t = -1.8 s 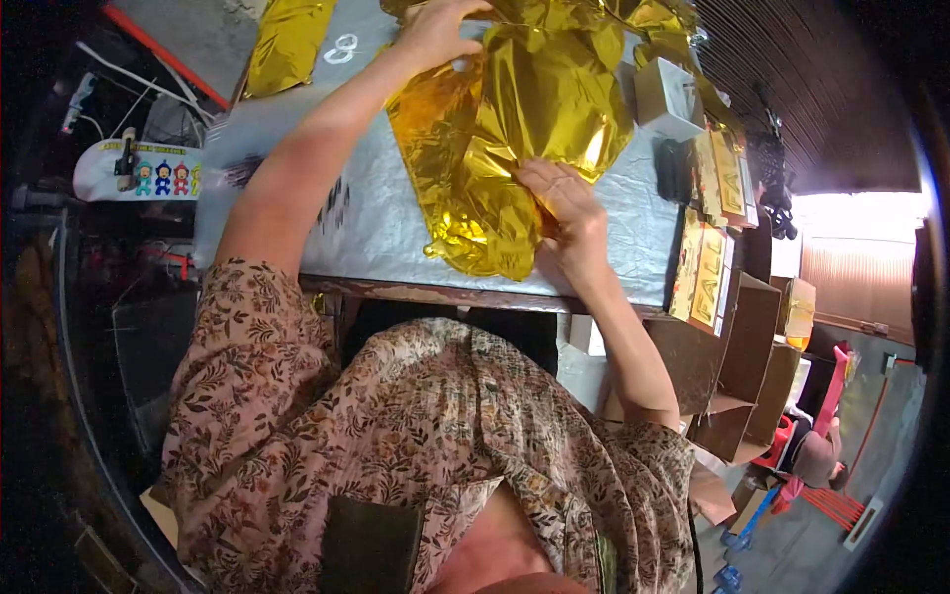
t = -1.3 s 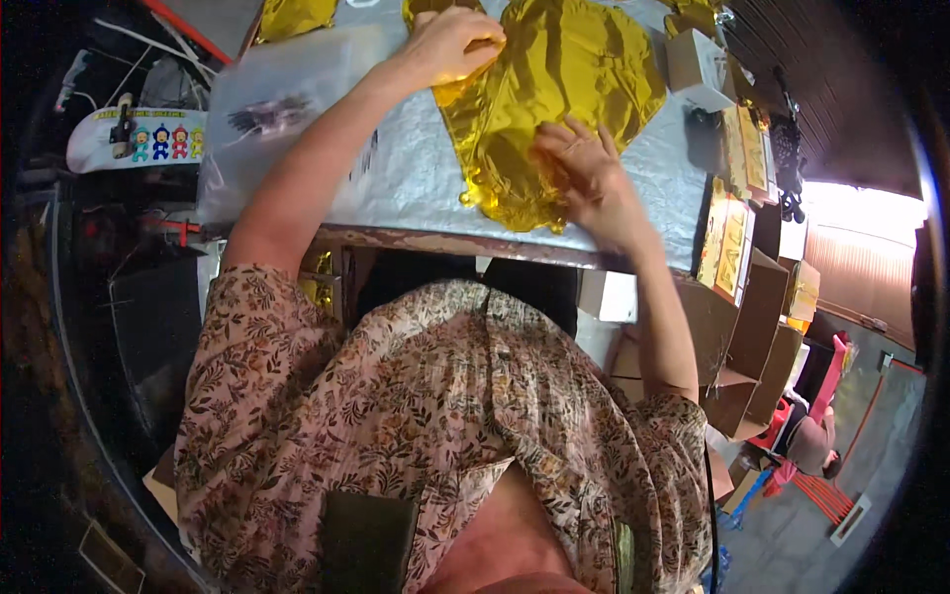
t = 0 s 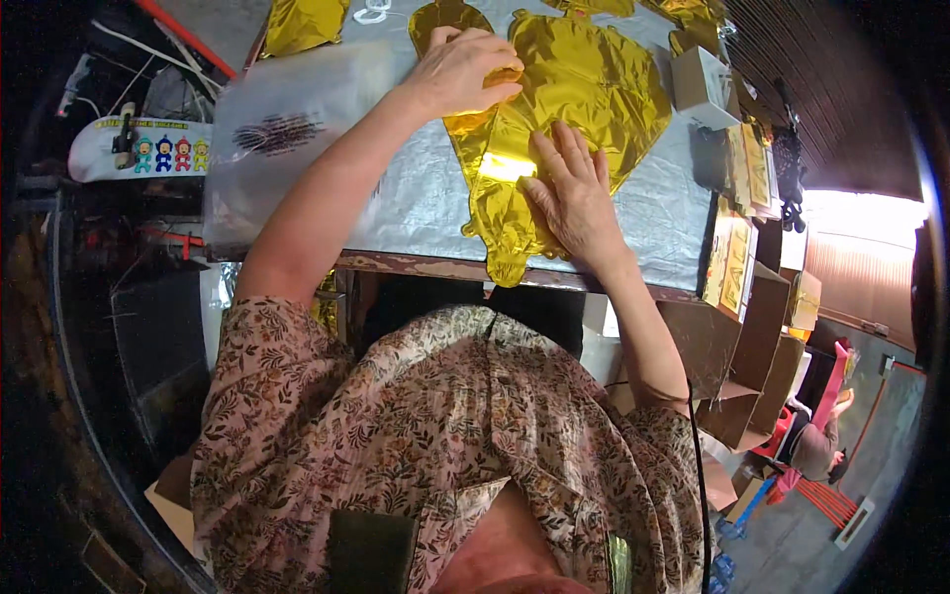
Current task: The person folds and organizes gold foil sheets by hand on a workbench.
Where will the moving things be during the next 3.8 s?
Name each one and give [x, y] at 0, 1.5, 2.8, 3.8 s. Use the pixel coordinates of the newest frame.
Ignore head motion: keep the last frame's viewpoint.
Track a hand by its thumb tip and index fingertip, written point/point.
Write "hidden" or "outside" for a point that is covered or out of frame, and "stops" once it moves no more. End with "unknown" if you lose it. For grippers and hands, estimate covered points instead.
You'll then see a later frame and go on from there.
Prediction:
left hand: [511, 83]/[515, 63] [445, 67]/[402, 50] [506, 43]/outside [514, 87]/[522, 68]

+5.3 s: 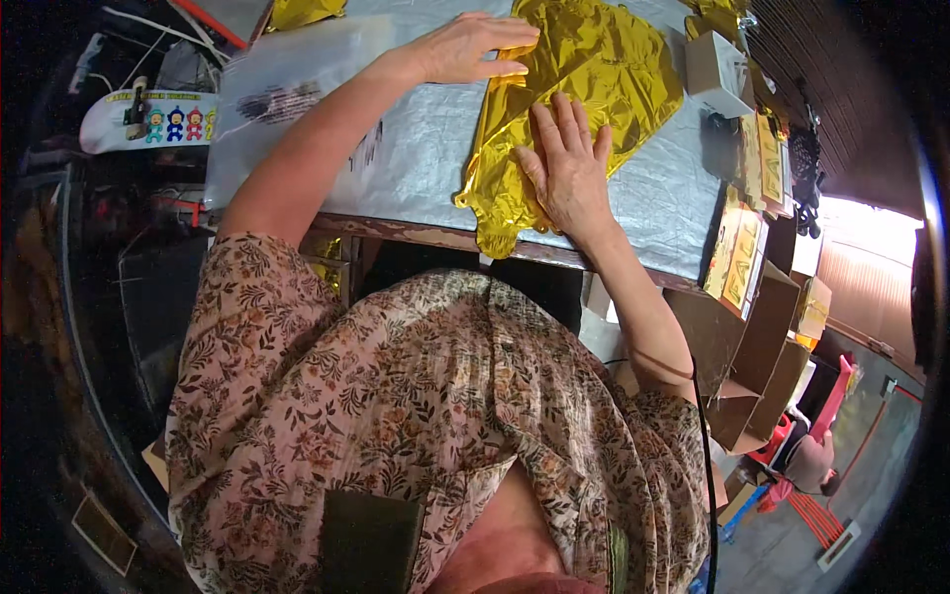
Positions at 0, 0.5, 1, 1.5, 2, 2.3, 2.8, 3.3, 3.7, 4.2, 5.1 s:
gold foil balloon sheet: [561, 101] [561, 106] [562, 97] [566, 102] [571, 101] [562, 102] [556, 114] stops
left hand: [518, 66]/[536, 41] [517, 72]/[531, 38] [522, 69]/[538, 38] [525, 61]/[538, 38] [563, 68]/[585, 61] [570, 48]/[583, 35] [571, 53]/[578, 31] [576, 60]/[588, 41] [580, 61]/[591, 45] [580, 61]/[584, 44] [581, 62]/[571, 38]
right hand: [521, 150]/[540, 105] [502, 154]/[500, 102] [484, 211]/[466, 158] unknown

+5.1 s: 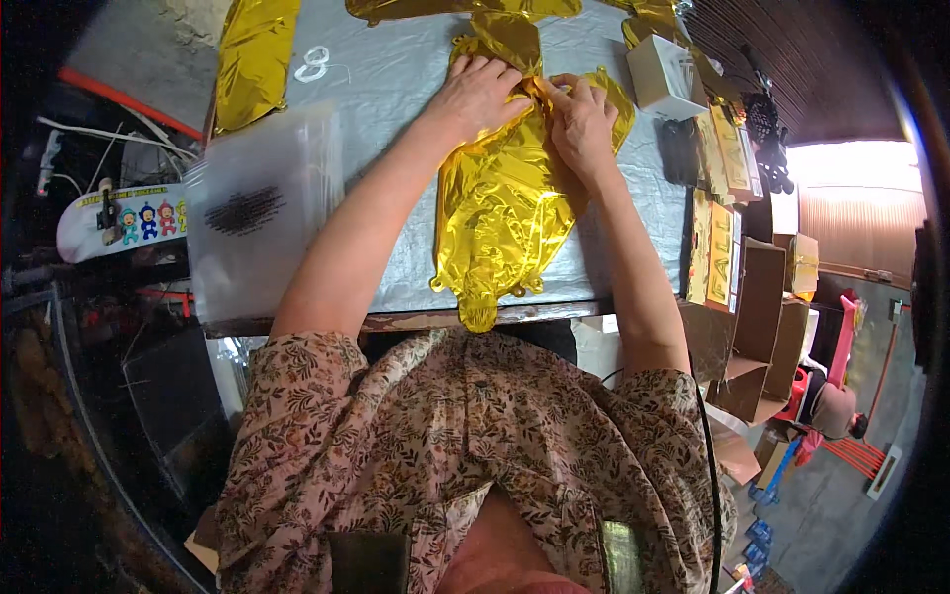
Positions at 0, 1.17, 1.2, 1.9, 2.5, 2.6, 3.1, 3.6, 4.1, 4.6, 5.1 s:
left hand: [527, 102]/[513, 77] [518, 93]/[524, 69] [518, 92]/[524, 69] [529, 91]/[531, 72] [521, 88]/[524, 69] [523, 88]/[526, 68] [525, 87]/[527, 67] [525, 87]/[527, 67] [527, 88]/[527, 67] [530, 90]/[534, 64] [531, 95]/[532, 73]
right hand: [557, 107]/[539, 83] [551, 101]/[534, 81] [550, 99]/[532, 80] [544, 57]/[550, 34] [589, 123]/[611, 115] [601, 132]/[629, 137] [609, 130]/[618, 135] [612, 131]/[621, 135] [610, 125]/[627, 119] [458, 75]/[480, 42] [476, 46]/[491, 29]

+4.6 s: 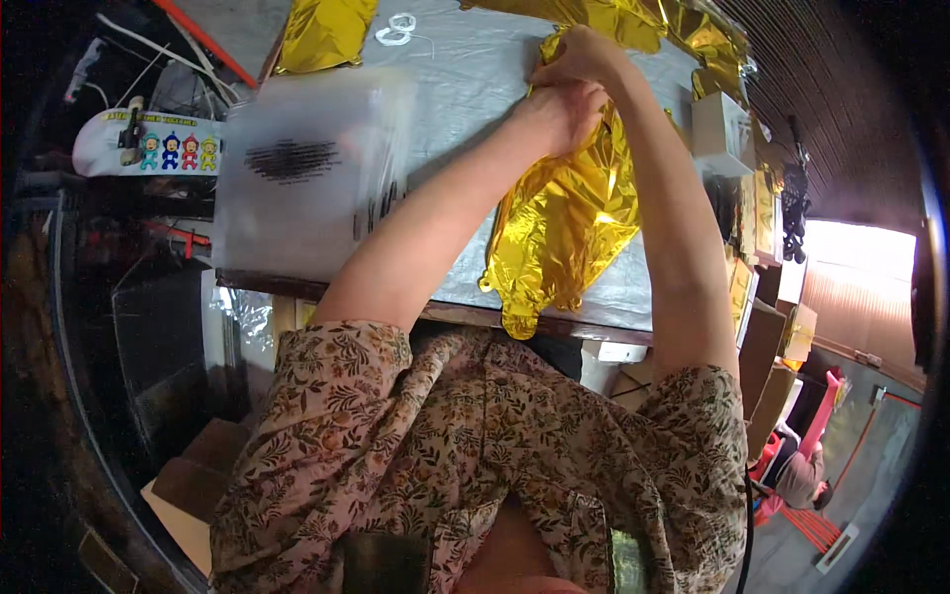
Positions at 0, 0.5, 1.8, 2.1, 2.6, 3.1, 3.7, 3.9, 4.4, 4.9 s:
gold foil balloon sheet: [572, 186] [566, 189] [561, 179] [561, 177] [572, 180] [570, 175] [555, 177] [549, 177] [545, 171] [540, 177]
left hand: [599, 113]/[608, 89] [599, 118]/[604, 97] [593, 110]/[598, 89] [591, 108]/[596, 86] [596, 109]/[602, 87] [588, 110]/[597, 90] [588, 117]/[606, 88] [585, 109]/[605, 85] [578, 82]/[588, 67] [614, 106]/[616, 100]
right hand: [534, 79]/[559, 53] [554, 56]/[571, 44] [675, 151]/[681, 157] [659, 182]/[676, 196] [664, 171]/[671, 182] [642, 158]/[647, 129] [587, 137]/[610, 117] [578, 136]/[605, 117] [562, 136]/[600, 114] [558, 137]/[602, 114]

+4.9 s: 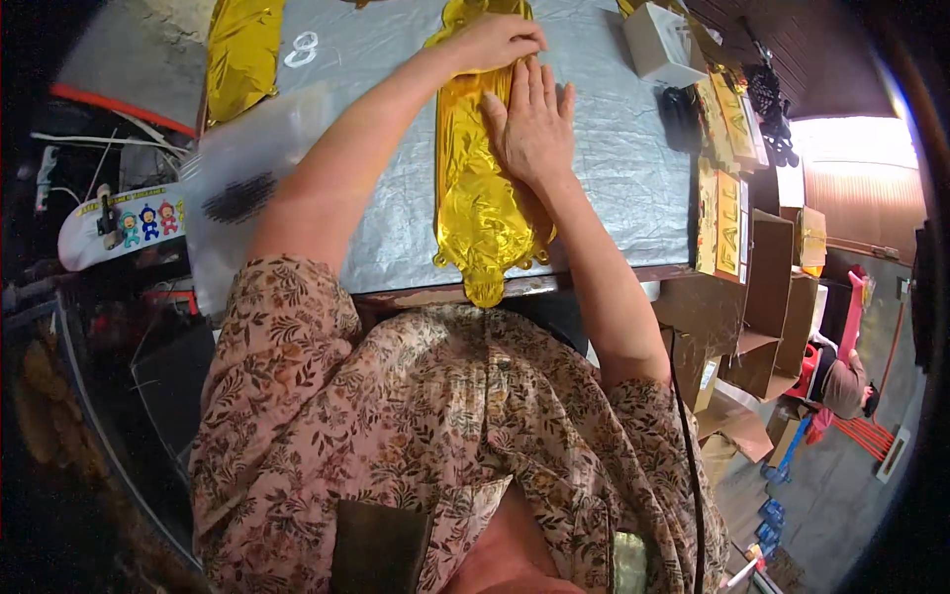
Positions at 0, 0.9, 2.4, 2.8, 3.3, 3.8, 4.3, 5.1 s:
gold foil balloon sheet: [484, 141] [495, 146] [478, 130] stops
left hand: [538, 50]/[540, 44] [540, 63]/[538, 52] [443, 37]/[419, 29] [443, 25]/[434, 26] [453, 19]/[446, 19] [482, 9]/[477, 20] [453, 49]/[465, 36] [477, 82]/[473, 76]
right hand: [486, 97]/[526, 61] [438, 242]/[415, 183] [457, 143]/[488, 93] [458, 143]/[501, 88] [456, 142]/[502, 85] [467, 137]/[510, 83] unknown

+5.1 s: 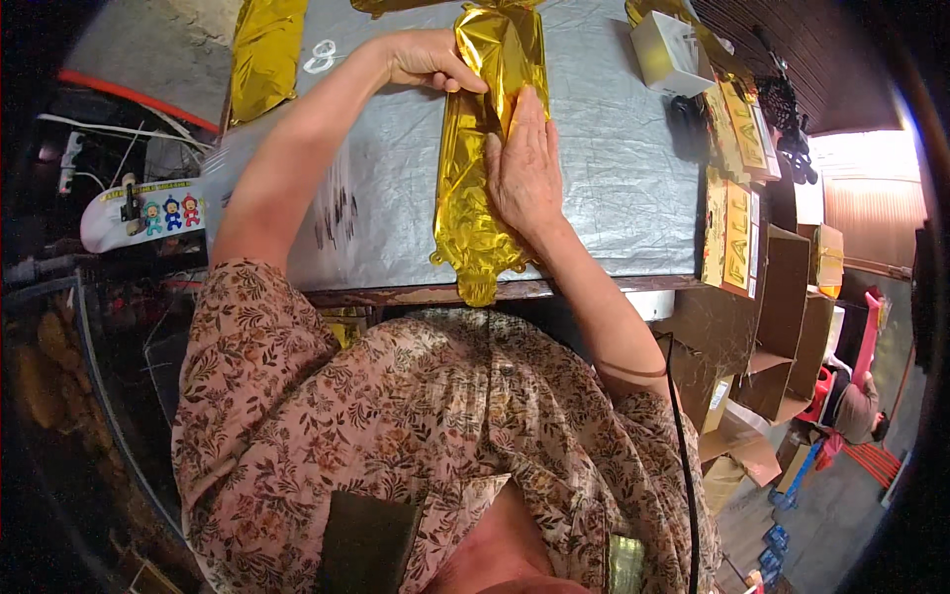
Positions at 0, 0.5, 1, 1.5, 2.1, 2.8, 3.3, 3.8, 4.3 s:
left hand: [484, 91]/[481, 85] [494, 76]/[488, 64] [479, 22]/[482, 26] [505, 14]/[502, 29] [479, 35]/[490, 11] [536, 69]/[538, 62] [540, 68]/[540, 60] [506, 30]/[519, 26] [462, 57]/[477, 38]
right hand: [491, 138]/[529, 92] [495, 140]/[514, 89] [483, 139]/[499, 92] unknown

